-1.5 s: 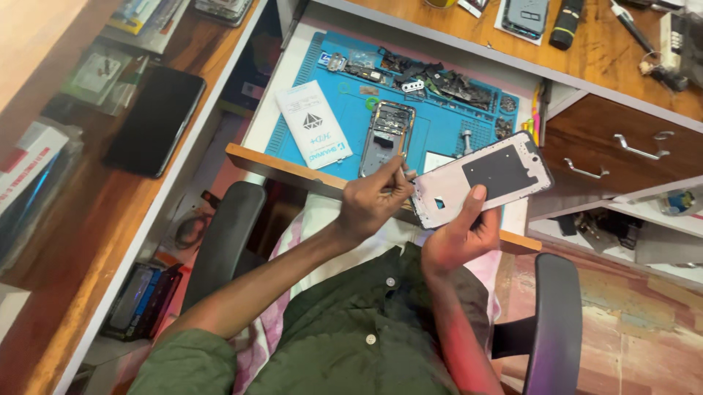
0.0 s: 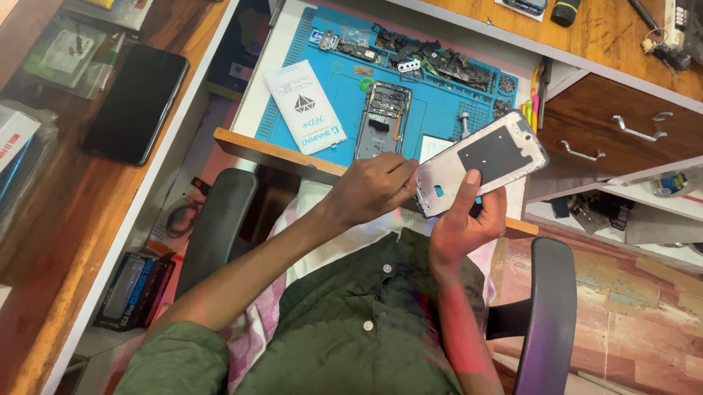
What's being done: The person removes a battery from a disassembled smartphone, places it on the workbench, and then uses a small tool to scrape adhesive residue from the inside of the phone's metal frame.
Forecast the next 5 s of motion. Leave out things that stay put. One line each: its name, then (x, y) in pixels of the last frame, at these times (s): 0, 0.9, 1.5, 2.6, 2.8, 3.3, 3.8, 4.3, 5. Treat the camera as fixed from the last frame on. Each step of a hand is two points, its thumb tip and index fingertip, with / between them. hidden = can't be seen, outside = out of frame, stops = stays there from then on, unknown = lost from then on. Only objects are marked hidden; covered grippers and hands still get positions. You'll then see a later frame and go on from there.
silver phone frame with black patch: (480, 163) (480, 170) (465, 177) (556, 189) (550, 189) (549, 186) (672, 102) (698, 150) outside
left hand: (417, 182)/(411, 174) (410, 182)/(410, 174) (571, 164)/(597, 158) (485, 213)/(464, 201) (482, 218)/(467, 218) (474, 210)/(464, 214) (591, 141)/(583, 138) (606, 155)/(607, 146) (616, 162)/(601, 170)
right hand: (475, 175)/(468, 168) (487, 171)/(475, 185) (483, 177)/(472, 177) (557, 205)/(530, 197) (553, 206)/(527, 199) (545, 200)/(543, 186) (684, 98)/(658, 121) outside/(677, 149) outside/(680, 151)

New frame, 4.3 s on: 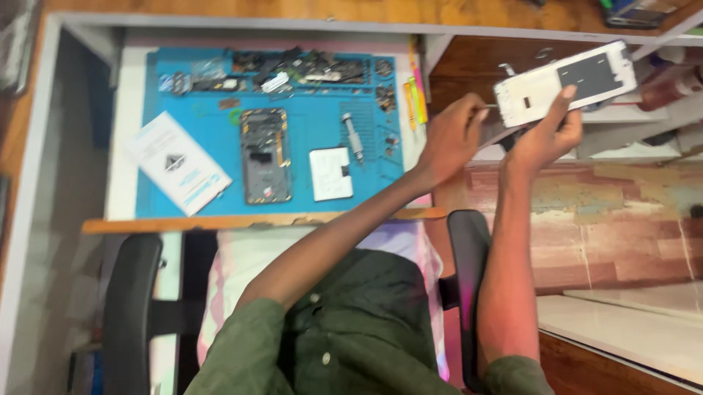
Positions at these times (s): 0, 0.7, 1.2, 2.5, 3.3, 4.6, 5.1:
silver phone frame with black patch: (566, 84) (573, 79) (581, 80) (569, 86) (540, 77) (537, 80) (550, 86)
left hand: (482, 114)/(481, 105) (502, 114)/(492, 125) (495, 105)/(503, 96) (486, 91)/(487, 96) (470, 101)/(469, 98) (460, 115)/(454, 116) (481, 105)/(481, 101)
right hand: (575, 88)/(549, 87) (568, 87)/(549, 90) (573, 89)/(547, 96) (568, 92)/(536, 107) (535, 88)/(525, 89) (535, 85)/(523, 98) (553, 88)/(532, 93)

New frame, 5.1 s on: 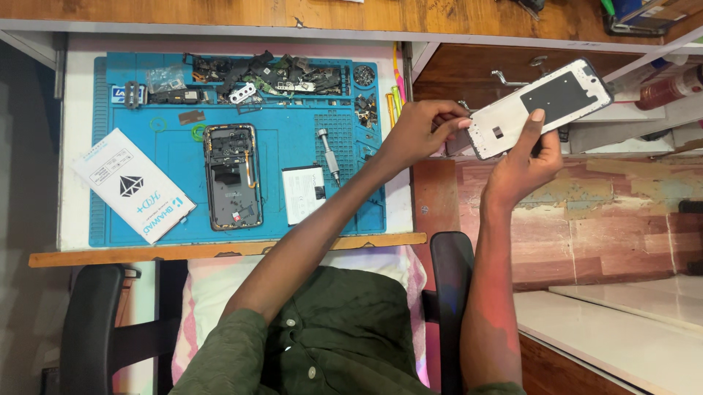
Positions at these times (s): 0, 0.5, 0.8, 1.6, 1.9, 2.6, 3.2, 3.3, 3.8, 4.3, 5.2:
silver phone frame with black patch: (538, 110) (522, 110) (521, 108) (509, 99) (534, 114) (527, 109) (545, 114) (544, 113) (546, 117) (534, 115) (566, 122)
left hand: (465, 123)/(466, 118) (452, 128)/(452, 119) (450, 127)/(452, 115) (452, 121)/(448, 124) (448, 111)/(450, 99) (455, 117)/(459, 126) (470, 140)/(473, 139) (470, 144)/(467, 144) (469, 141)/(468, 133) (464, 142)/(462, 142) (459, 129)/(457, 120)
right hand: (541, 114)/(519, 115) (526, 110)/(505, 128) (522, 112)/(502, 128) (498, 115)/(494, 116) (528, 123)/(524, 118) (517, 120)/(515, 118) (530, 124)/(527, 124) (529, 127)/(524, 126) (533, 128)/(526, 128) (518, 127)/(510, 131) (550, 132)/(523, 149)

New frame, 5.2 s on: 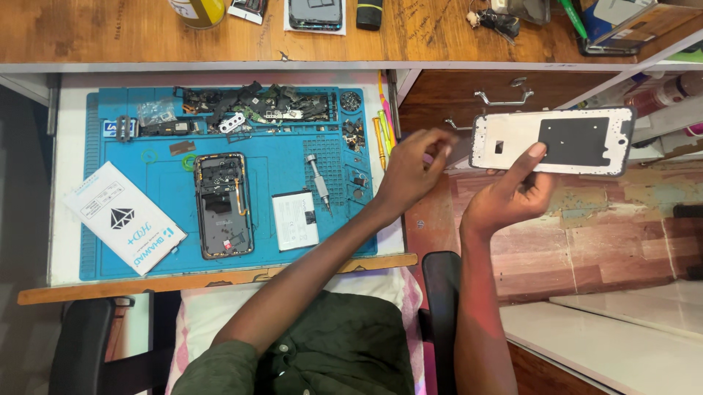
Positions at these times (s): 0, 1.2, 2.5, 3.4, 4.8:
silver phone frame with black patch: (551, 142) (544, 138) (534, 132) (526, 130) (516, 132)
left hand: (449, 149)/(447, 140) (467, 159)/(460, 168) (461, 165)/(458, 161) (442, 140)/(448, 129) (432, 144)/(441, 140)
right hand: (537, 152)/(512, 167) (528, 148)/(503, 159) (522, 143)/(511, 141) (521, 143)/(502, 144) (509, 147)/(501, 139)

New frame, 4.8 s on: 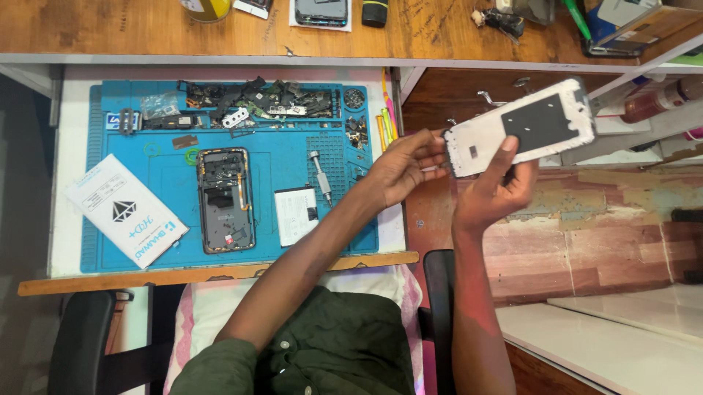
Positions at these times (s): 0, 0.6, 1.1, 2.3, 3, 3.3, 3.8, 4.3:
silver phone frame with black patch: (520, 128) (526, 130) (512, 124) (437, 141) (344, 171) (416, 156) (281, 208) (266, 227)
left hand: (435, 142)/(445, 138) (449, 140)/(448, 135) (435, 141)/(434, 131) (382, 190)/(386, 187) (310, 232)/(302, 229) (343, 230)/(335, 221) (290, 255)/(246, 173) (291, 253)/(265, 212)
right hand: (512, 143)/(504, 136) (520, 144)/(503, 142) (509, 138)/(499, 134) (443, 135)/(434, 153) (349, 171)/(352, 180) (424, 148)/(406, 166) (308, 232)/(296, 222) (361, 176)/(356, 159)

